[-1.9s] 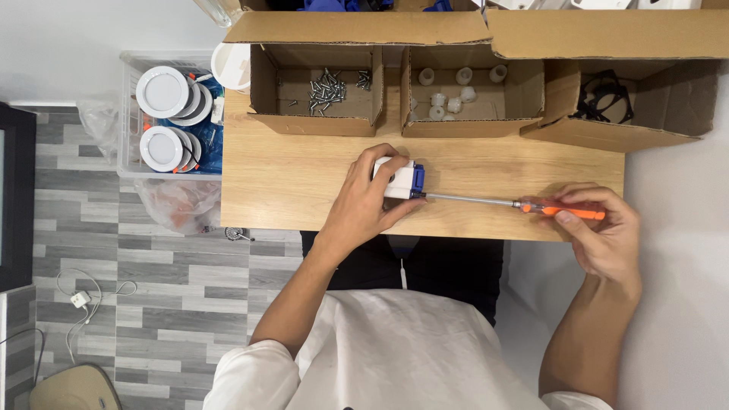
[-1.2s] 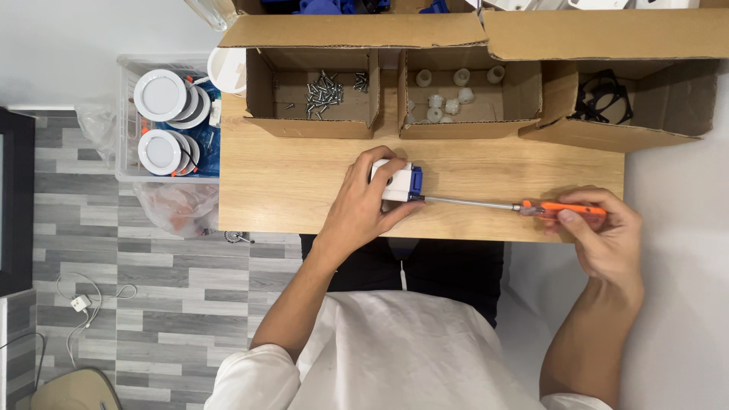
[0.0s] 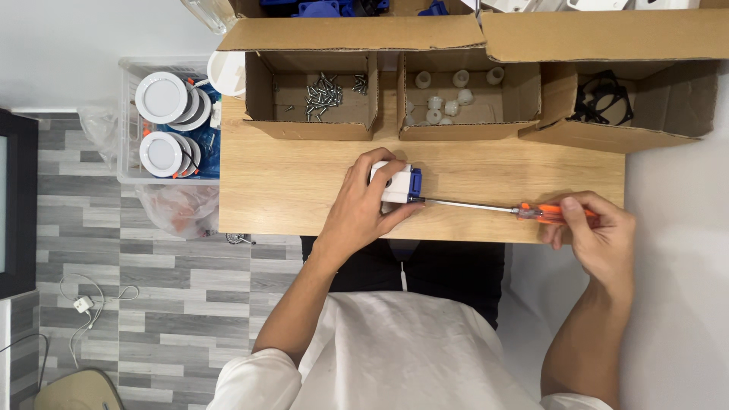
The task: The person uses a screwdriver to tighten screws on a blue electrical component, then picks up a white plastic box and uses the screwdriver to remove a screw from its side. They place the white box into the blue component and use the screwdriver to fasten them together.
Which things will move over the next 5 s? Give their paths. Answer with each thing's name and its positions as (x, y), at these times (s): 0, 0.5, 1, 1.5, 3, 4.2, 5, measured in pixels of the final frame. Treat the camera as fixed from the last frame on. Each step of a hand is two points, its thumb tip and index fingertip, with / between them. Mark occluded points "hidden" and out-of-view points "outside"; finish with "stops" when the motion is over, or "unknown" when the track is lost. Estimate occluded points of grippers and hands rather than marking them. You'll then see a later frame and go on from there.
orange-handled screwdriver: (514, 211) (518, 205) (518, 207) (517, 209) (515, 214) (527, 220) (553, 210)
left hand: (425, 211)/(405, 169) (425, 210)/(405, 169) (425, 209)/(405, 167) (424, 209)/(406, 168) (424, 209)/(405, 166) (423, 216)/(419, 211) (424, 219)/(415, 158)
right hand: (568, 205)/(556, 220) (551, 231)/(572, 211) (564, 219)/(571, 210) (562, 227)/(564, 209) (570, 222)/(555, 217) (578, 248)/(588, 236) (621, 235)/(619, 220)

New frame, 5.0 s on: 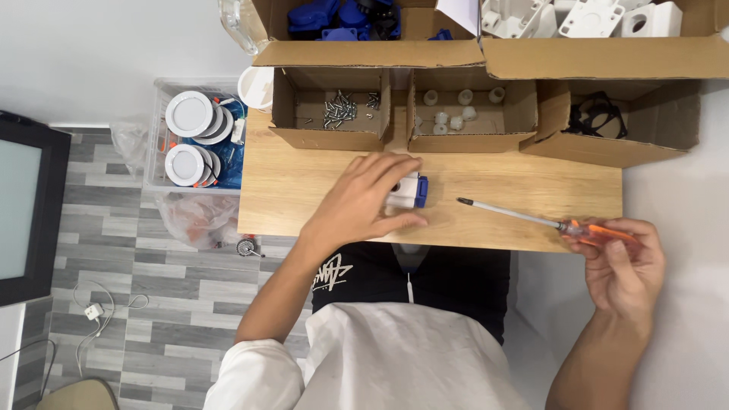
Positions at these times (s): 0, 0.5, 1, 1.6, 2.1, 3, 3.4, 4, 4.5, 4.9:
orange-handled screwdriver: (550, 223) (547, 214) (534, 223) (528, 225) (524, 233) (517, 232) (521, 228) stops
left hand: (426, 225)/(418, 170) (433, 215)/(425, 177) (439, 224)/(425, 196) (439, 221)/(435, 193) stops
right hand: (615, 247)/(613, 234) (621, 234)/(605, 229) (603, 234)/(593, 233) (593, 234)/(586, 234) (585, 227)/(578, 267) (573, 236)/(555, 236) (563, 249)/(572, 239) (571, 236)/(567, 231) (575, 226)/(554, 229) (563, 245)/(570, 236)

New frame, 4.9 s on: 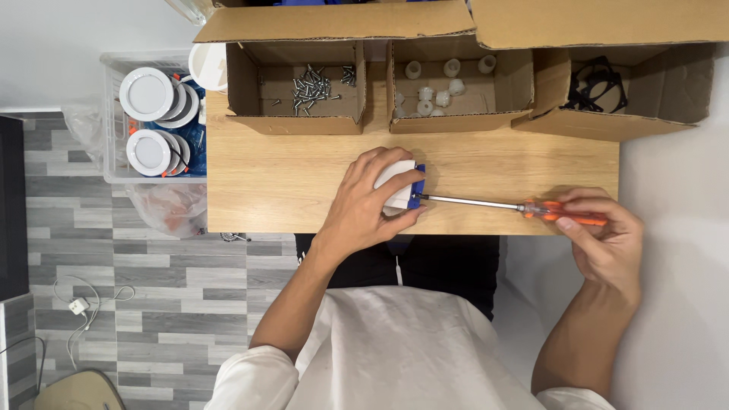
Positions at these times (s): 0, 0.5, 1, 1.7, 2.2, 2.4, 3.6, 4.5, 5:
orange-handled screwdriver: (517, 207) (517, 208) (515, 211) (514, 214) (517, 211) (515, 214) (478, 212) (539, 210) (538, 207)
small metal screw: (416, 196) (415, 196) (415, 198) (415, 198) (415, 197) (416, 197) (374, 194) hidden hidden
left hand: (427, 212)/(422, 183) (427, 211)/(421, 182) (427, 212)/(421, 184) (428, 211)/(421, 182) (427, 212)/(421, 181) (428, 211)/(421, 181) (371, 210)/(387, 179) (307, 204)/(313, 204) (291, 81)/(297, 73)
right hand: (561, 226)/(569, 216) (565, 218)/(566, 211) (577, 220)/(562, 209) (557, 239)/(561, 213) (559, 241)/(577, 225) (568, 239)/(566, 207) (530, 238)/(540, 224) (588, 236)/(581, 226) (605, 241)/(591, 231)

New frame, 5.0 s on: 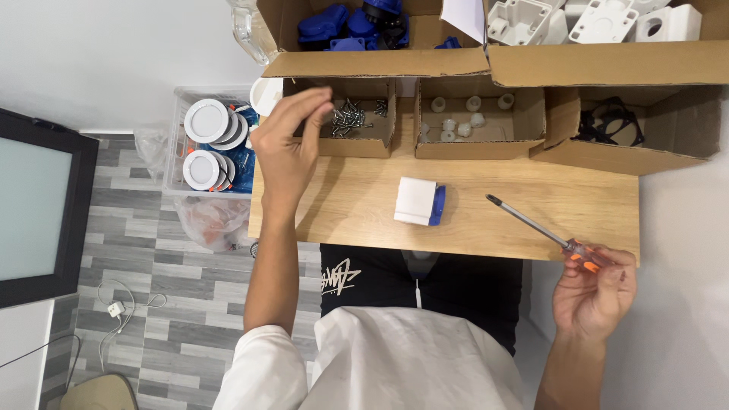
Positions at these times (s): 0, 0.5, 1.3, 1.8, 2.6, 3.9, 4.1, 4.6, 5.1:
orange-handled screwdriver: (551, 236) (563, 228) (549, 238) (543, 247) (535, 252) stops
left hand: (328, 111)/(333, 105) (438, 232)/(435, 185) (429, 228)/(437, 211) (440, 233)/(441, 221) stops
right hand: (618, 271)/(605, 262) (612, 272)/(626, 261) (623, 256)/(625, 254) (611, 262)/(613, 259) (603, 262)/(589, 267) (575, 273)/(584, 260) (568, 273)/(586, 249) (579, 272)/(595, 259) (587, 257)/(584, 254)

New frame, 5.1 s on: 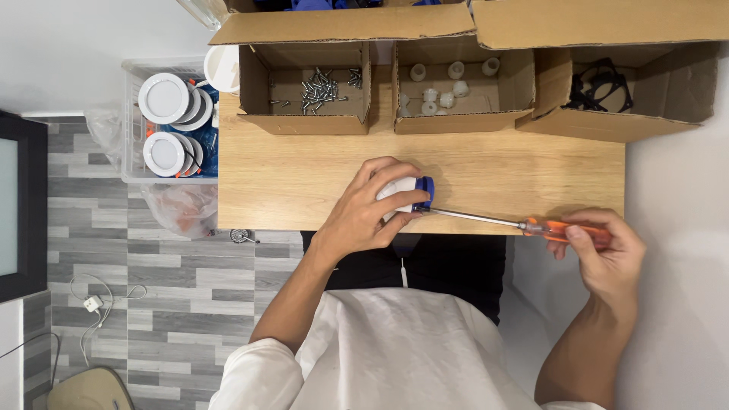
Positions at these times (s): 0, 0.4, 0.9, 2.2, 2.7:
right hand: (575, 231)/(571, 228) (568, 249)/(578, 226) (567, 248)/(580, 239) (566, 247)/(577, 233) (570, 234)/(565, 229)

